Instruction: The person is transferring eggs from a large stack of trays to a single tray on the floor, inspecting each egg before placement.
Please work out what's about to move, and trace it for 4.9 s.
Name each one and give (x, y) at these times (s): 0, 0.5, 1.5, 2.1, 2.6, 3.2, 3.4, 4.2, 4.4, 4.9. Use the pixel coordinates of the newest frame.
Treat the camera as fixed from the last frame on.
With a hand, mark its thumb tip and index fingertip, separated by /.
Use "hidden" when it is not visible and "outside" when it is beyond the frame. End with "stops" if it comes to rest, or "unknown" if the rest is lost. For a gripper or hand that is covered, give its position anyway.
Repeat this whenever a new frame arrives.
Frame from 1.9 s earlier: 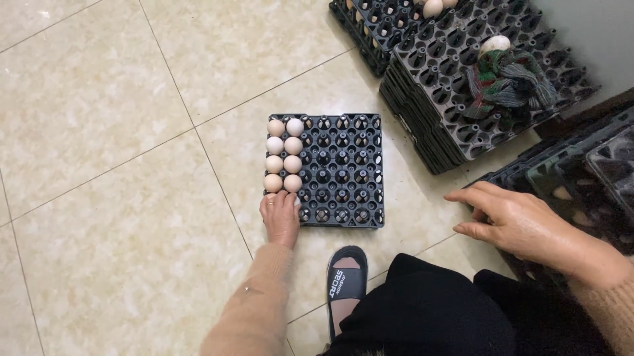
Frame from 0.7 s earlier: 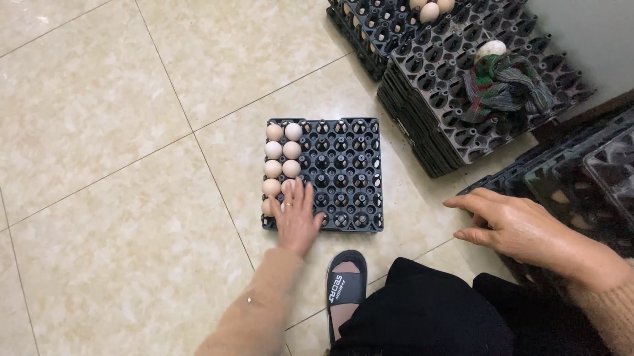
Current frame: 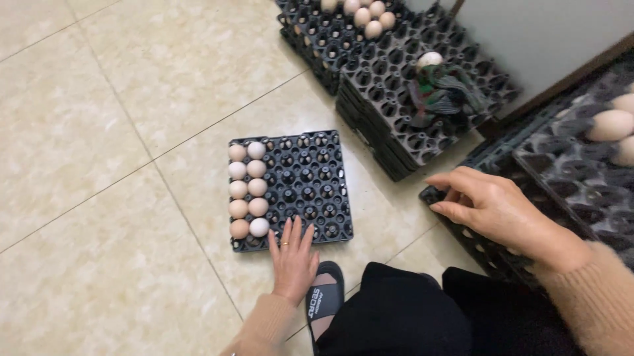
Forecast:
brown egg: hidden outside outside outside (542, 218) (312, 171) (249, 180) (308, 185) (282, 200) (277, 208)
left hand: (316, 254)/(311, 226) (320, 247)/(319, 219) (312, 236)/(311, 211) (309, 223)/(305, 200) (487, 220)/(503, 167) (320, 174)/(298, 139) (259, 179)/(244, 161) (305, 192)/(305, 185) (280, 202)/(280, 196) (293, 211)/(289, 186)
right hand: (439, 209)/(428, 187) (557, 165)/(565, 134) outside outside (498, 215)/(503, 145) (487, 200)/(486, 159) (506, 212)/(495, 171) (503, 222)/(495, 185) (590, 177)/(603, 152) outside

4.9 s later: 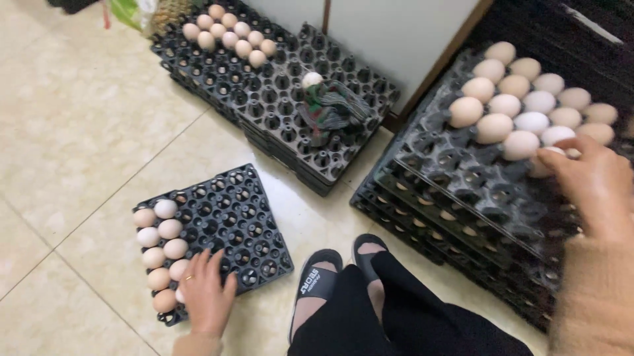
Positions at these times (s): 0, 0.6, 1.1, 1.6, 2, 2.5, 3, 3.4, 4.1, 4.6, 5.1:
brown egg: (214, 278) (209, 293) stops
pale cream egg: (548, 160) (393, 170) (216, 248) (204, 258) (198, 256) (199, 272) stops
beige egg: (466, 111) hidden hidden hidden (464, 104) (461, 106) (459, 102) (465, 102) (308, 222) (207, 245) (208, 241)
left hand: (232, 276)/(219, 252) (350, 228)/(333, 182) (237, 253)/(216, 237) (212, 269)/(200, 252) (208, 265)/(196, 248) (351, 314)/(350, 328) (345, 327)/(348, 328) (357, 311)/(365, 312) (317, 235)/(305, 210) (216, 250)/(202, 236) (217, 246)/(201, 234)
right hand: (543, 155)/(558, 150) (404, 180)/(388, 122) (311, 232)/(299, 200) (335, 183)/(327, 162) (470, 110)/(476, 83) (457, 120)/(467, 90) (454, 116)/(465, 91) (459, 112)/(471, 85) (319, 236)/(294, 183) (322, 217)/(307, 191) (489, 101)/(499, 72)

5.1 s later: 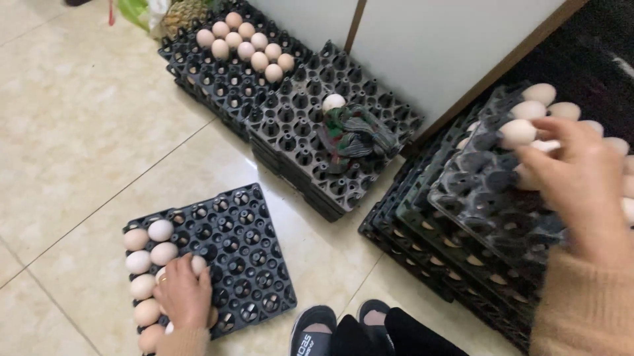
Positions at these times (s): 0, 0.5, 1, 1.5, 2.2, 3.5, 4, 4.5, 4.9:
beige egg: (196, 265) (191, 271) (185, 277) stops
pale beige egg: (528, 176) (533, 174) (452, 184) (356, 251) (133, 298) (148, 303) (170, 259) (172, 243) (179, 251)
pale pink egg: hidden hidden (547, 194) (547, 194) (547, 194) (547, 194) (547, 194) (547, 194) (532, 191)
left hand: (206, 271)/(189, 256) (207, 268)/(195, 255) (372, 262)/(364, 217) (357, 269)/(353, 233) (154, 298)/(123, 286) (163, 304)/(144, 294) (179, 265)/(165, 252) (186, 256)/(166, 237) (274, 283)/(266, 260)
right hand: (520, 155)/(533, 126) (529, 190)/(542, 157) (456, 205)/(458, 140) (355, 267)/(334, 203) (355, 269)/(337, 230) (363, 273)/(346, 241) (355, 273)/(341, 244) (433, 214)/(428, 181) (528, 212)/(536, 175)

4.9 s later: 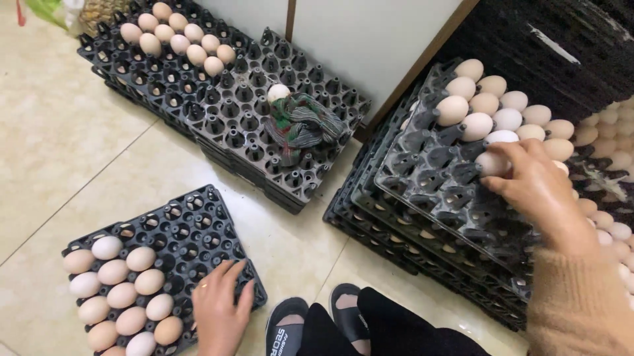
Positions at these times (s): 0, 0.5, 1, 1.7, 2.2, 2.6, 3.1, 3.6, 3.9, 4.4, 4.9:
pale pink egg: (492, 163) (410, 193) (247, 234) (144, 238) (137, 240) stops
beige egg: (451, 110) (451, 110) (451, 110) (451, 110) (460, 110) (467, 108) (343, 214) (226, 234) (164, 224) stops
left hand: (250, 285)/(239, 263) (344, 256)/(332, 214) (256, 248)/(239, 221) (151, 242)/(137, 232) (192, 240)/(173, 219) (281, 240)/(274, 216) (337, 251)/(328, 204) (239, 241)/(222, 221) (175, 231)/(157, 214) (178, 231)/(158, 214) (254, 243)/(246, 225)
right hand: (491, 184)/(496, 147) (415, 213)/(415, 160) (303, 249)/(279, 198) (313, 252)/(298, 226) (458, 123)/(471, 94) (465, 119)/(475, 91) (352, 230)/(338, 178) (321, 249)/(299, 206) (320, 250)/(303, 223) (342, 229)/(330, 202) (484, 147)/(489, 114)

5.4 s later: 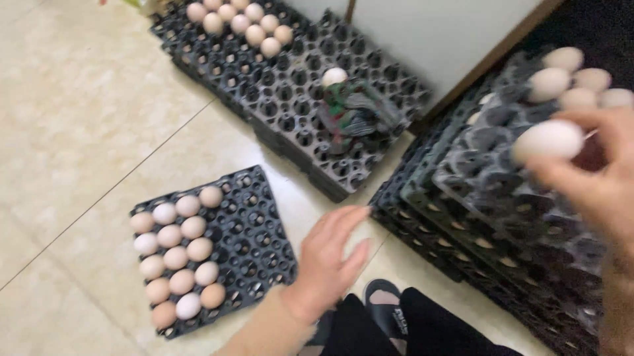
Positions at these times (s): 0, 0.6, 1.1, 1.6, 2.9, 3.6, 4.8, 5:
pale pink egg: (548, 143) (316, 232) (213, 219) (214, 218) (217, 214) stops
white egg: (591, 161) (591, 161) (591, 161) (591, 161) (375, 244) (216, 244) (225, 233) (230, 233)
white egg: (627, 182) (627, 182) (627, 182) (627, 182) (627, 182) hidden (608, 174) (620, 174)
left hand: (367, 240)/(364, 207) (327, 249)/(317, 217) (221, 227)/(211, 211) (218, 226)/(209, 210) (362, 267)/(368, 226) (232, 249)/(217, 233) (228, 237)/(215, 217) (243, 237)/(231, 216)
right hand: (533, 166)/(561, 121) (362, 249)/(343, 195) (375, 239)/(360, 205) (543, 181)/(554, 145) (369, 260)/(354, 211) (375, 249)/(362, 217) (591, 193)/(614, 163) (599, 188)/(630, 165)

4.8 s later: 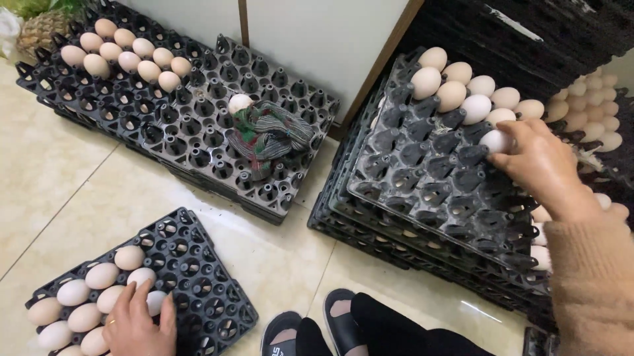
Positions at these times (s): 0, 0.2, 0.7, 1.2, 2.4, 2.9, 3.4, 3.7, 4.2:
white egg: (496, 142) (505, 141) (340, 250) (277, 286) (167, 322) stops
cream egg: (528, 157) (528, 157) (528, 157) (528, 157) (528, 157) (527, 150) (446, 175) (318, 257) (237, 338)
left hand: (169, 299)/(146, 283) (184, 295)/(162, 278) (329, 289)/(314, 250) (301, 293)/(277, 270) (177, 324)/(154, 309) (224, 310)/(211, 293) (291, 298)/(279, 268) (323, 292)/(307, 248) (259, 337)/(239, 319)
right hand: (494, 159)/(504, 127) (499, 152)/(516, 126) (343, 261)/(335, 230) (326, 284)/(308, 250) (463, 180)/(468, 157) (517, 147)/(532, 145) (447, 192)/(456, 139) (321, 272)/(302, 225) (323, 282)/(294, 239)

